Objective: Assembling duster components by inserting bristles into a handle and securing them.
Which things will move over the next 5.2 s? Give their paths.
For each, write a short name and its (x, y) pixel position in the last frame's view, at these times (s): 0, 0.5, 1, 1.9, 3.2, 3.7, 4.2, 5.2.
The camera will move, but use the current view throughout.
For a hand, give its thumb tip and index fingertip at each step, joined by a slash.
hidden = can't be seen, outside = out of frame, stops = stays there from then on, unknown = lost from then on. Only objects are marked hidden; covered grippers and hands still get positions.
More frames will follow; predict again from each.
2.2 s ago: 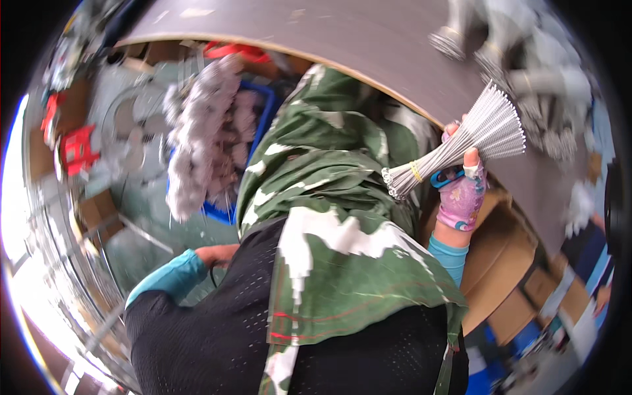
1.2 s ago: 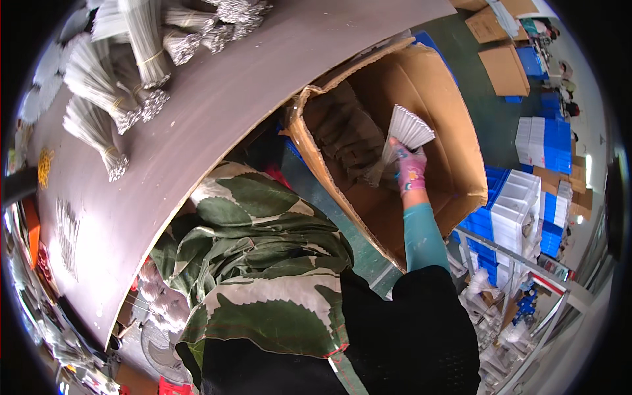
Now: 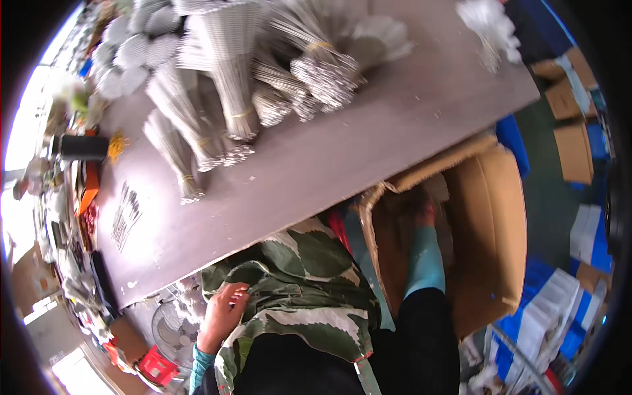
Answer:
banded bundle of white wire brushes: (311, 41) (311, 41) (311, 41) hidden (142, 215) (174, 209) (161, 247) (218, 255)
small blue-handled scissors: hidden hidden (467, 69) (481, 5) (162, 204) (124, 223) (143, 250) (136, 243)
left hand: (250, 293)/(250, 283) (246, 269)/(250, 257) (254, 247)/(263, 239) (254, 243)/(271, 236) (167, 210)/(164, 202) (197, 205)/(184, 189) (204, 202)/(183, 183) (243, 253)/(221, 223)
right hand: (449, 193)/(442, 189) (479, 186)/(472, 179) (447, 42)/(443, 42) outside (150, 204)/(146, 182) (121, 229)/(111, 211) (136, 249)/(123, 229) (136, 260)/(139, 237)

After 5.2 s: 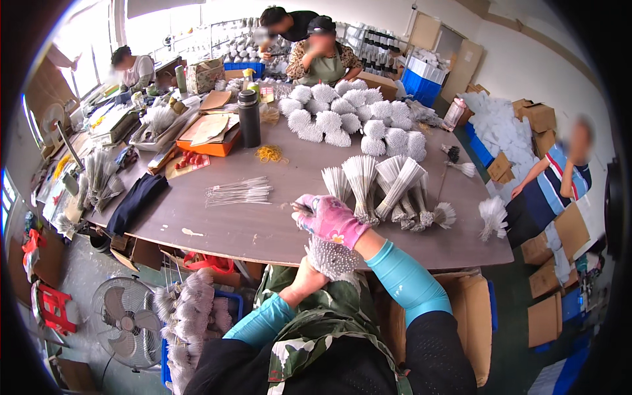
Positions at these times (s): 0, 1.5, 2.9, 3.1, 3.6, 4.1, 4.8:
banded bundle of white wire brushes: (331, 259) (320, 281) (330, 291) (330, 291) (330, 291) (329, 289) (327, 285)
small blue-handled scissors: (304, 208) hidden (341, 270) (340, 270) (339, 271) (338, 270) hidden
left hand: (340, 269)/(337, 246) (327, 287)/(327, 276) (331, 292)/(334, 286) stops
right hand: (296, 215)/(300, 208) (313, 296)/(330, 259) (334, 265)/(343, 272) (333, 266)/(343, 272) stops

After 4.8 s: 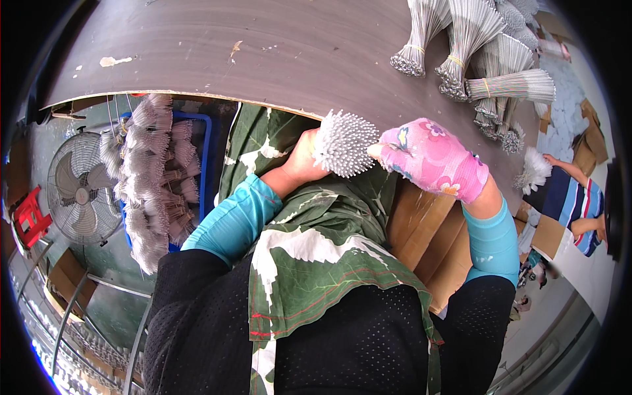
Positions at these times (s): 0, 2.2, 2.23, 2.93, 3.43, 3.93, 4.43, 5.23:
right hand: (376, 152)/(393, 159) (375, 149)/(394, 149) (373, 148)/(393, 147) (371, 151)/(384, 140) (371, 147)/(385, 139) (368, 150)/(380, 135) (371, 153)/(387, 163) (370, 153)/(368, 148)

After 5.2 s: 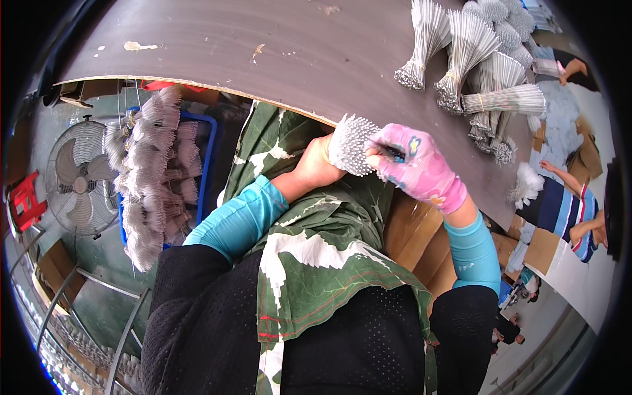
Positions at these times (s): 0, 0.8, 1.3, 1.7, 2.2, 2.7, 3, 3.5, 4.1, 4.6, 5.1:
banded bundle of white wire brushes: (353, 146) (335, 136) (339, 125) (339, 132) (334, 131) (330, 137) (330, 141) (368, 153) stops
small blue-handled scissors: (388, 151) (365, 140) (483, 165) (528, 208) (601, 184) (580, 164) (526, 143) (451, 137) (403, 156) (399, 189) (407, 205)
single thin white wire brush: hidden hidden (457, 161) (497, 154) hidden (579, 125) (484, 92) (417, 141) (382, 145) (374, 163) (376, 141)
left hand: (355, 163)/(356, 147) (359, 171)/(352, 151) (359, 164)/(350, 146) (351, 168)/(342, 152) (353, 170)/(345, 147) (339, 177)/(333, 140) (342, 183)/(335, 143) (331, 117)/(338, 117) (377, 148)/(379, 154) (354, 149)/(364, 149) (365, 135)/(376, 142)
right hand: (373, 157)/(372, 152) (361, 146)/(369, 129) (486, 158)/(486, 150) (549, 187)/(543, 181) unknown

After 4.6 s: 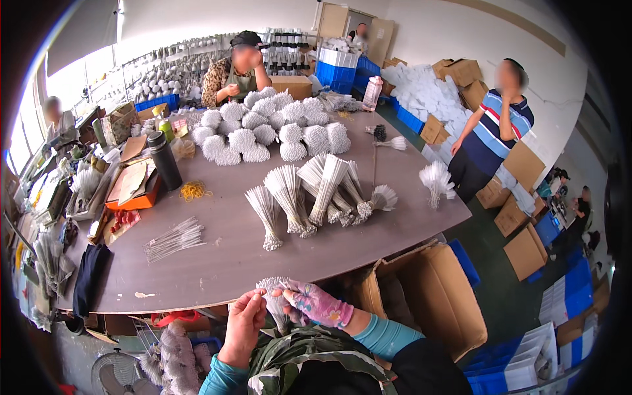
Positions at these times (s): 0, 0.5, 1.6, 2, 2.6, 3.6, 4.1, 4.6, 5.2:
small blue-handled scissors: (291, 294) (285, 297) (284, 299) (320, 268) (276, 305) (289, 290) (287, 297) (288, 290) (334, 271)
single thin white wire brush: (270, 293) (265, 284) (266, 293) (257, 306) (263, 302) (270, 303) (275, 301) (278, 302) (262, 296)
left hand: (257, 294)/(263, 291) (255, 285)/(264, 284) (258, 293)/(265, 294) (250, 308)/(257, 311) (254, 303)/(261, 302) (261, 303)/(267, 303) (269, 305)/(270, 302) (273, 307)/(274, 305) (256, 297)/(258, 295)
right hand: (286, 291)/(274, 289) (271, 284)/(273, 299) (271, 296)/(275, 310) (311, 238)/(306, 251) (266, 303)/(272, 316) (276, 294)/(274, 294) (277, 292)/(275, 296) (275, 299)/(273, 295) (323, 274)/(321, 269)

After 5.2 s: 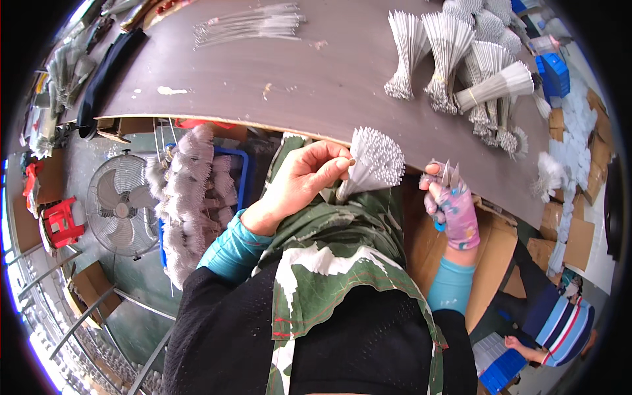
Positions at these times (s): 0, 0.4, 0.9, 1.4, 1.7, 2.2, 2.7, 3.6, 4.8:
banded bundle of white wire brushes: (371, 164) (371, 164) (371, 164) (362, 161) (357, 159) (362, 160) (361, 160) (368, 163) (368, 163)
small blue-handled scissors: (446, 188) (416, 195) (419, 188) (391, 182) (392, 173) (396, 160) (385, 144) (397, 174) (408, 162)
single thin white wire brush: (352, 161) (242, 45) (264, 39) (264, 39) (264, 39) hidden hidden hidden hidden
left hand: (347, 163)/(351, 159) (282, 37)/(279, 33) (317, 159)/(319, 155) (376, 193)/(364, 152) (373, 185)/(370, 163) (373, 181)/(376, 162) (374, 187)/(374, 162) (375, 195)/(364, 154) (379, 191)/(364, 155)
right hand: (434, 181)/(433, 171) (409, 192)/(410, 194) (404, 182)/(399, 174) (376, 181)/(380, 164) (381, 176)/(377, 164) (397, 149)/(394, 170) (384, 132)/(377, 153) (389, 174)/(403, 186) (391, 171)/(395, 179)

